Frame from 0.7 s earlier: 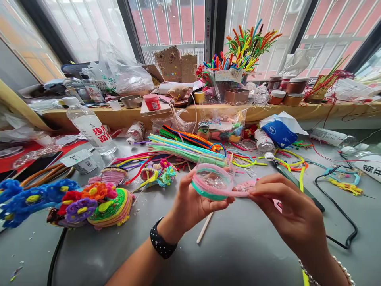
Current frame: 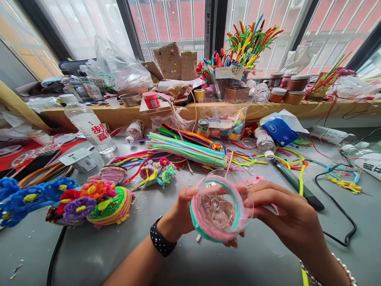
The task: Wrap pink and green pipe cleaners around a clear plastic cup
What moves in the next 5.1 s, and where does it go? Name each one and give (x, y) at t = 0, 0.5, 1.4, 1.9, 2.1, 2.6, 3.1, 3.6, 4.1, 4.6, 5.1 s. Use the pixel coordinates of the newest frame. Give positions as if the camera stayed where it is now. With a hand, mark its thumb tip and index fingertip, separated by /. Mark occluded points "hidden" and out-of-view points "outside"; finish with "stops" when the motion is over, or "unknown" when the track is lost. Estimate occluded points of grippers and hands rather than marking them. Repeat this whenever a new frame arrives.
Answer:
clear plastic cup with green and pink bands: (218, 207) (225, 235) (239, 209) (242, 213) (242, 209) (237, 199) (231, 192) (225, 187) (221, 182) (217, 179) (215, 179)
pink pipe cleaners: (246, 214) (254, 212) (233, 144) (294, 156) (304, 174) (286, 220) (267, 227) (253, 228) (252, 229) (253, 230) (249, 220)
left hand: (202, 189)/(249, 197) (203, 223)/(247, 197) (236, 236)/(242, 180) (236, 239)/(238, 181) (234, 232)/(239, 179) (232, 220)/(233, 176) (233, 215)/(228, 171) (232, 210)/(220, 169) (231, 205)/(216, 168) (228, 192)/(215, 166) (225, 188)/(218, 166)
right hand: (246, 210)/(247, 211) (248, 223)/(250, 202) (253, 178)/(248, 174) (250, 183)/(249, 183) (259, 186)/(256, 185) (256, 201)/(251, 198) (250, 209)/(242, 200) (242, 213)/(235, 204) (242, 212)/(233, 210) (238, 212)/(229, 208) (243, 215)/(239, 215)

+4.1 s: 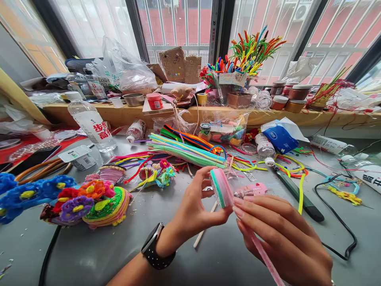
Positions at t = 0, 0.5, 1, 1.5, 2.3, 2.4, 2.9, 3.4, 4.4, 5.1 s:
clear plastic cup with green and pink bands: (223, 188) (218, 184) (217, 184) (217, 184) (216, 183) (215, 184) (214, 188) (223, 198) (226, 202) (204, 171)
pink pipe cleaners: (254, 238) (255, 239) (250, 229) (232, 199) (227, 198) (227, 201) (231, 208) (235, 218) (238, 220) (221, 187)
left hand: (231, 211)/(218, 172) (230, 199)/(217, 171) (227, 194)/(219, 171) (225, 190)/(223, 174) (221, 188)/(222, 173) (219, 187)/(223, 173) (206, 187)/(225, 169) (208, 186)/(231, 193) (214, 184)/(240, 214) (211, 177)/(200, 169)
right hand: (243, 220)/(234, 217) (239, 219)/(231, 215) (244, 223)/(241, 223) (243, 213)/(238, 220) (239, 214)/(231, 218) (239, 214)/(233, 217) (243, 213)/(243, 212) (237, 212)/(249, 213) (238, 215)/(239, 217) (223, 199)/(223, 196)

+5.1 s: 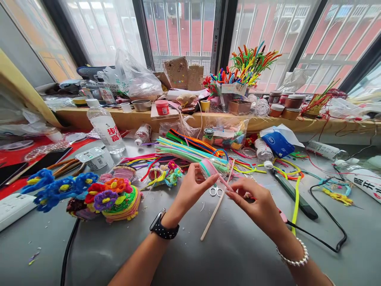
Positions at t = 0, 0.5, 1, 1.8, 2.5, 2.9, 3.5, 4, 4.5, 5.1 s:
clear plastic cup with green and pink bands: (211, 170) (206, 168) (205, 167) (202, 165) (207, 167) (209, 172) (212, 172) stops
pink pipe cleaners: (226, 184) (228, 166) (232, 165) (231, 169) (188, 171) (193, 154) (197, 158) (192, 160) (191, 163) (193, 172)
left hand: (219, 175)/(207, 169) (217, 174)/(204, 165) (213, 178)/(201, 155) (207, 174)/(200, 153) (212, 174)/(205, 154) (201, 170)/(213, 163) (205, 172)/(216, 164) (213, 177)/(216, 158) (219, 182)/(216, 162) (222, 184)/(208, 167)
right hand: (228, 194)/(228, 192) (241, 171)/(237, 176) (249, 169)/(246, 169) (253, 171)/(254, 178) (242, 175)/(238, 169) (261, 162)/(245, 161) (243, 186)/(238, 185) (234, 188)/(232, 191) (234, 187)/(232, 184) (233, 190)/(225, 186)

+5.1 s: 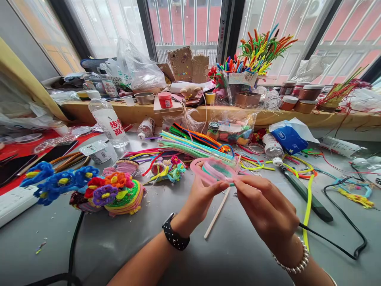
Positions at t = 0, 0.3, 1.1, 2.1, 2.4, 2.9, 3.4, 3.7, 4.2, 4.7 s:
clear plastic cup with green and pink bands: (220, 169) (218, 170) (215, 167) (229, 173) (231, 172) (227, 167) (204, 151) (205, 151) (206, 152) (226, 165)
pink pipe cleaners: (196, 168) (202, 179) (192, 155) (207, 166) (207, 166) (210, 163) (187, 152) (187, 153) (191, 152) (215, 163)
pink hot glue gun: (261, 191) (261, 191) (261, 191) hidden hidden hidden (265, 190) (265, 191) (268, 178) (284, 161)
left hand: (230, 182)/(213, 163) (231, 181)/(211, 163) (215, 167)/(213, 158) (222, 172)/(224, 160) (225, 176)/(225, 162) (220, 169)/(213, 157) (196, 150)/(192, 147) (197, 151)/(194, 149) (200, 152)/(196, 151) (222, 166)/(210, 160)
right hand: (241, 189)/(233, 185) (239, 190)/(232, 184) (240, 182)/(251, 163) (239, 184)/(239, 162) (240, 184)/(242, 159) (237, 183)/(242, 158) (255, 192)/(268, 194) (264, 200)/(272, 199) (270, 190)/(274, 191) (277, 175)/(284, 168)

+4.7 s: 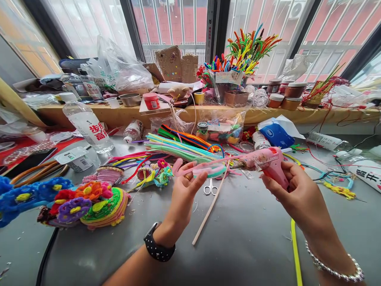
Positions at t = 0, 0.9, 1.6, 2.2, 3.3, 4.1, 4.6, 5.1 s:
pink hot glue gun: (268, 160) (262, 163) (264, 162) (268, 163) (273, 162) (277, 161) (280, 162) (281, 160)
right hand: (261, 175)/(270, 167) (254, 178)/(265, 168) (255, 178)/(268, 168) (255, 178)/(275, 168) (260, 177)/(281, 168) (262, 176)/(282, 170) (265, 176)/(285, 171) (265, 175)/(287, 169)

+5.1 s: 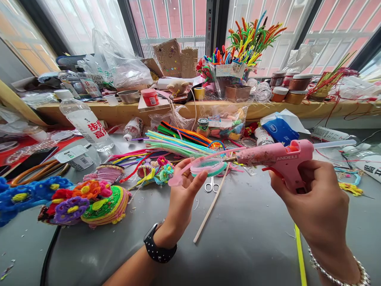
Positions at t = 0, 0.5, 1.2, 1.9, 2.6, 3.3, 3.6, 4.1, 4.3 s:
clear plastic cup with green and pink bands: (208, 164) (209, 165) (210, 166) (211, 166) (213, 169) (213, 169) (211, 171) (208, 174) (206, 177)
pink pipe cleaners: (192, 164) (192, 164) (191, 166) (179, 173) (176, 177) (167, 183) (163, 180) (168, 170) (167, 171)
pink hot glue gun: (286, 156) (285, 156) (285, 155) (291, 155) (293, 155) (292, 155) (299, 156) (306, 159) (306, 161)
left hand: (205, 169)/(192, 160) (205, 170)/(192, 160) (205, 171)/(193, 160) (202, 173)/(194, 157) (204, 176)/(195, 158) (202, 178)/(196, 157) (196, 177)/(196, 156) (187, 176)/(200, 153) (184, 179)/(200, 153)
right hand: (269, 172)/(292, 166) (270, 172)/(291, 166) (273, 172)/(293, 166) (276, 173)/(298, 167) (277, 173)/(299, 166) (278, 172)/(299, 166) (282, 173)/(303, 169) (284, 173)/(307, 170) (281, 173)/(307, 171)

